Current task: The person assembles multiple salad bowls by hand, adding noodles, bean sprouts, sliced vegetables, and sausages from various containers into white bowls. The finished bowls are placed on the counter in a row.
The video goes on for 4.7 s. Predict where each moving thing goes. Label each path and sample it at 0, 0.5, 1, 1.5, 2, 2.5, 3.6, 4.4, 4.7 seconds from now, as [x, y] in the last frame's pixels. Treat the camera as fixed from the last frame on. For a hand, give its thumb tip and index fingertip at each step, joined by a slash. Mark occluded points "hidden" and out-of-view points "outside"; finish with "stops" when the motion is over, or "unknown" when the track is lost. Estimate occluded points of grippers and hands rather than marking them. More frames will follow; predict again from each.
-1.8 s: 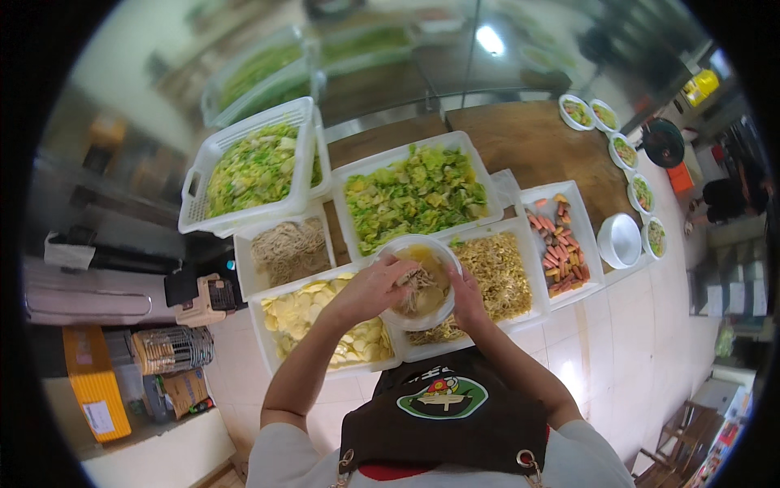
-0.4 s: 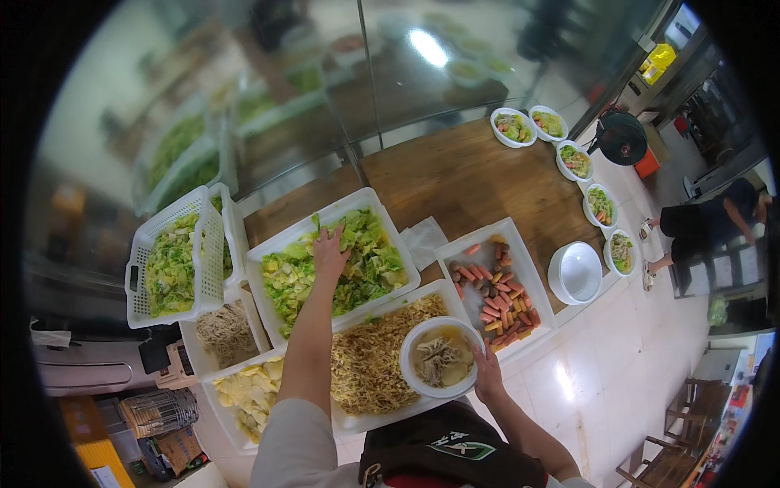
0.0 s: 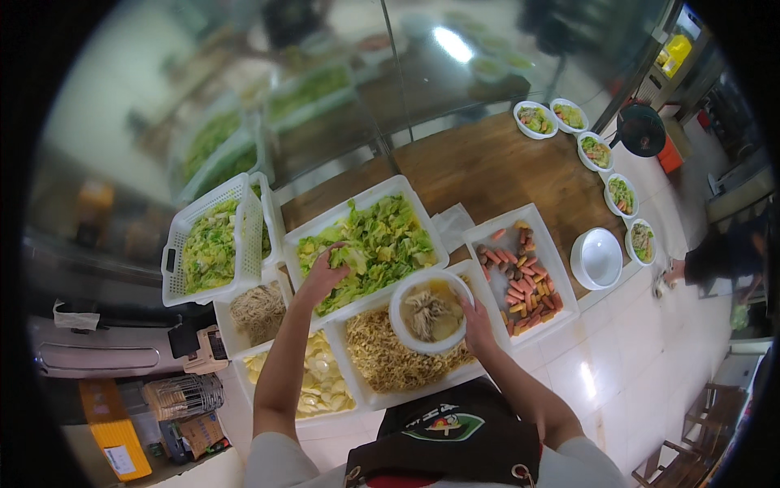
white disposable bowl: [431, 311] [398, 313] [392, 318] [380, 339] [420, 354] [564, 362] [613, 326] [614, 326] [639, 274]
handful of chopped lettuce: [349, 256] [401, 315] [393, 324] [378, 343] [419, 357] [567, 361] [617, 323] [617, 322] [642, 272]
few small sausages: hidden hidden hidden hidden hidden hidden [537, 278] [616, 335] [637, 283]
left hand: [353, 272]/[350, 250] [393, 325]/[395, 303] [382, 337]/[391, 318] [369, 339]/[372, 327] [329, 256]/[326, 242] [502, 302]/[510, 297] [546, 285]/[546, 279] [498, 281]/[500, 273] [499, 285]/[499, 278]
right hand: [463, 299]/[455, 294] [432, 298]/[426, 290] [428, 308]/[423, 299] [411, 323]/[404, 317] [463, 348]/[455, 341] [585, 366]/[576, 362] [625, 334]/[616, 329] [629, 334]/[618, 329] [649, 290]/[640, 284]

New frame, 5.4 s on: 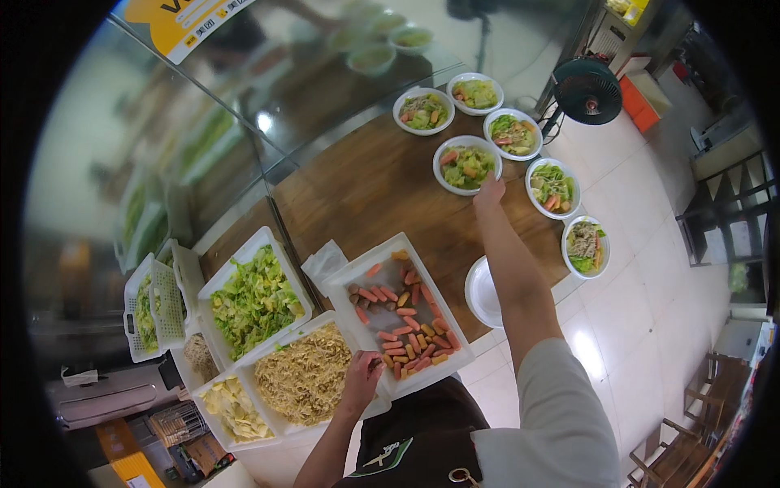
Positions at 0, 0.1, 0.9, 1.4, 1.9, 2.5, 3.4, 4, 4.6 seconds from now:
white disposable bowl: [485, 292] [485, 292] [499, 286] [503, 282] stops
left hand: [383, 367]/[380, 358] [386, 368]/[384, 359] [442, 187]/[441, 168] [369, 286]/[370, 290] [453, 165]/[455, 160] [530, 253]/[530, 242] [392, 271]/[391, 273] [390, 281]/[385, 270] [371, 480]/[422, 463]
right hand: [488, 170]/[488, 167] [486, 165]/[486, 163] [524, 292]/[532, 275] [535, 281]/[536, 261] [551, 315]/[557, 301] [519, 387]/[519, 383] [511, 396]/[509, 395] [505, 395]/[502, 394] [498, 396]/[495, 395]

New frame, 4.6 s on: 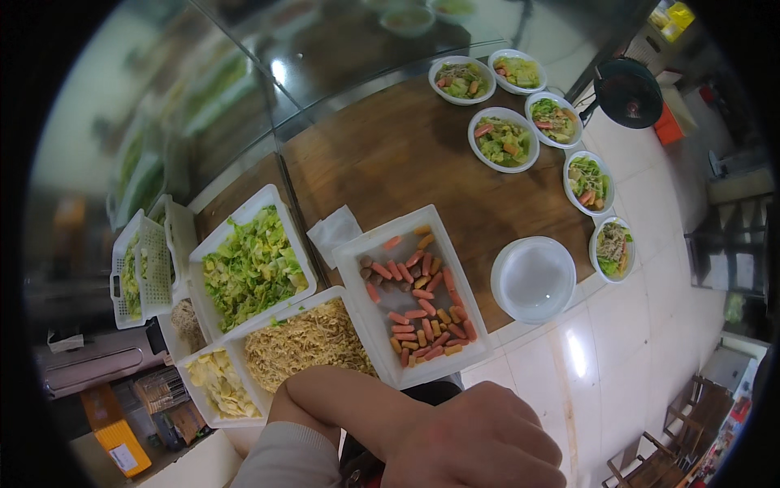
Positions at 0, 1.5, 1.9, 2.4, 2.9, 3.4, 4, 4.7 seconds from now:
left hand: outside outside [371, 358]/[371, 355] [396, 278]/[398, 273] outside [349, 444]/[371, 423] [354, 288]/[364, 281] [397, 440]/[419, 437]

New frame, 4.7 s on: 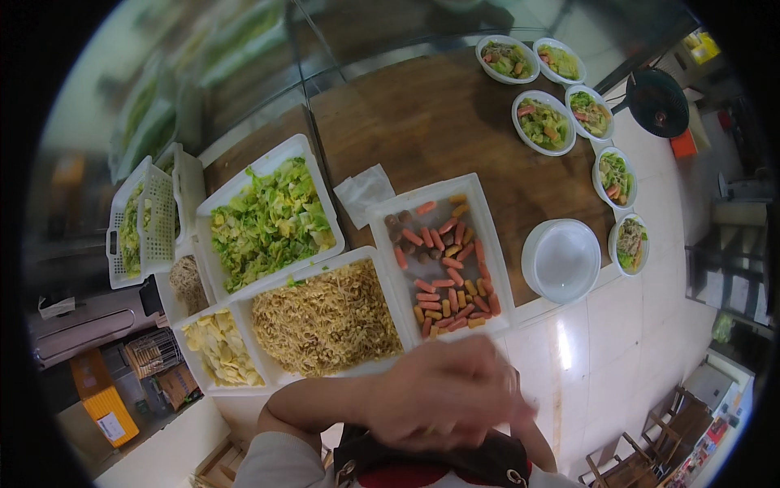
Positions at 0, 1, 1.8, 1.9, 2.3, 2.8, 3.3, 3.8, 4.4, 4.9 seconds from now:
white disposable bowl: [563, 260] [574, 279] [334, 349] [319, 352] [249, 364] [244, 377] [237, 375] [226, 375] [219, 369] [215, 370]
handful of bean sprouts: hidden hidden [290, 313] [278, 314] [292, 342] [328, 332] [325, 328] [298, 335] [268, 326] [310, 329]
handful of potato slices: hidden hidden hidden hidden hidden hidden [237, 357] [222, 337] [280, 346] [314, 352]
left hand: [494, 404]/[521, 398] [373, 300]/[363, 294] [300, 327]/[303, 315] [288, 330]/[289, 316] [285, 348]/[278, 321] [255, 353]/[237, 334] [266, 366]/[246, 350] [229, 342]/[221, 336] [226, 339]/[222, 327] [217, 265]/[211, 260]
right hand: [499, 365]/[495, 365] [606, 276]/[607, 263] [425, 291]/[426, 272] [408, 295]/[412, 275] [332, 316]/[332, 296] [351, 327]/[357, 310] [340, 323]/[353, 305] [308, 323]/[316, 309] [292, 325]/[290, 314] [330, 338]/[340, 325]

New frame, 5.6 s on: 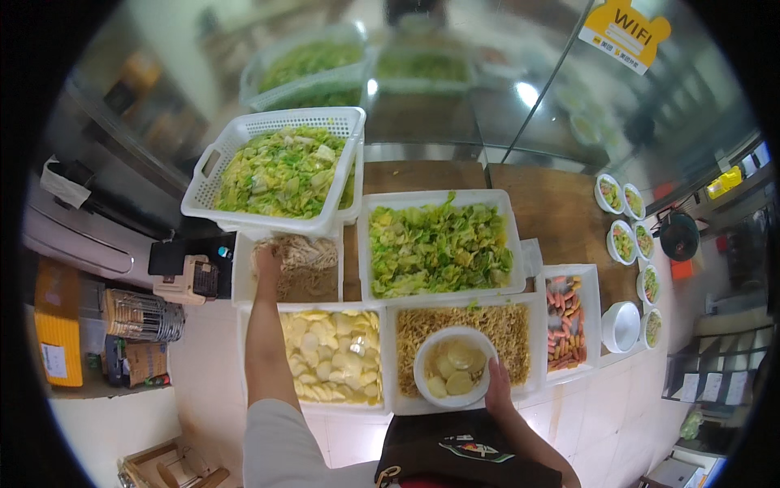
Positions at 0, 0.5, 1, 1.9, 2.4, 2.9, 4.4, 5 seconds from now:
white disposable bowl: [456, 367] [450, 359] [411, 352] [427, 338] [487, 353] [539, 353] [507, 343] [508, 365]
handful of bean sprouts: [456, 354] [450, 344] [394, 346] hidden hidden hidden hidden hidden
handful of potato slices: [453, 376] [448, 368] [413, 358] [426, 360] [483, 366] [525, 367] hidden hidden
handful of pale mushroom strands: [275, 248] [277, 257] [252, 257] [444, 350] [489, 355] [544, 353] hidden hidden
handful of chopped lettuce: hidden hidden hidden hidden hidden [467, 237] [512, 338] [532, 364]
left hand: [279, 254]/[279, 250] [272, 262]/[273, 258] [253, 258]/[256, 253] [438, 350]/[450, 329] [479, 322]/[487, 313] [476, 251]/[470, 233] [504, 330]/[513, 321] [520, 363]/[527, 356]
right hand: [494, 361]/[487, 353] [485, 352]/[475, 344] [452, 339]/[438, 330] [468, 330]/[454, 320] [521, 350]/[511, 343] [570, 354]/[560, 346] [540, 339]/[530, 327] [540, 356]/[528, 350]

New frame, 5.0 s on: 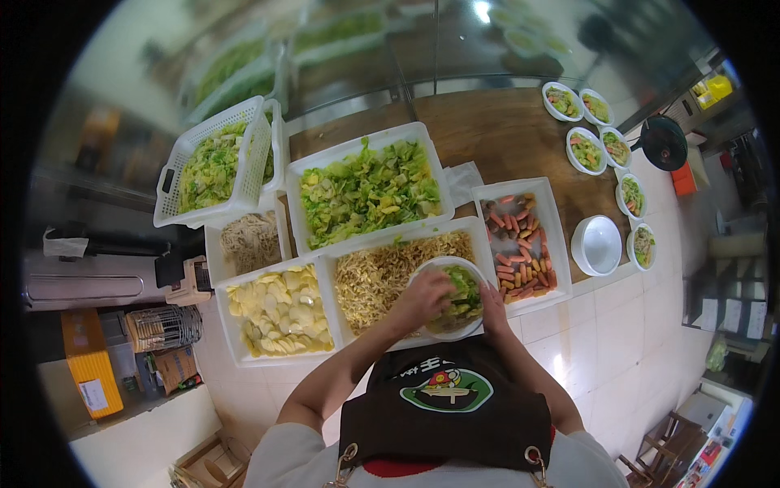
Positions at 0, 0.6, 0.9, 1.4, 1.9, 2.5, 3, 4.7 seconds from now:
white disposable bowl: [450, 298] [460, 282] [445, 277] [457, 300] [478, 311] [579, 314] [581, 305] [601, 203]
handful of chopped lettuce: [459, 293] [463, 278] [449, 271] [464, 294] [489, 305] [589, 311] [592, 302] [607, 199]
handful of bean sprouts: hidden [358, 268] [413, 276] [440, 309] [462, 314] [569, 311] [571, 301] [593, 202]
few small sausages: hidden hidden hidden hidden hidden [513, 222] [531, 208] [606, 218]
left hand: [446, 293]/[452, 285] [365, 281]/[371, 273] [406, 283]/[415, 272] [380, 261]/[380, 259] [401, 276]/[403, 270] [500, 241]/[503, 231] [522, 229]/[522, 219] [481, 248]/[483, 241]
right hand: [483, 284]/[472, 279] [498, 274]/[488, 267] [483, 266]/[473, 259] [493, 287]/[484, 279] [508, 308]/[496, 300] [592, 336]/[581, 329] [593, 328]/[581, 321] [613, 209]/[609, 206]

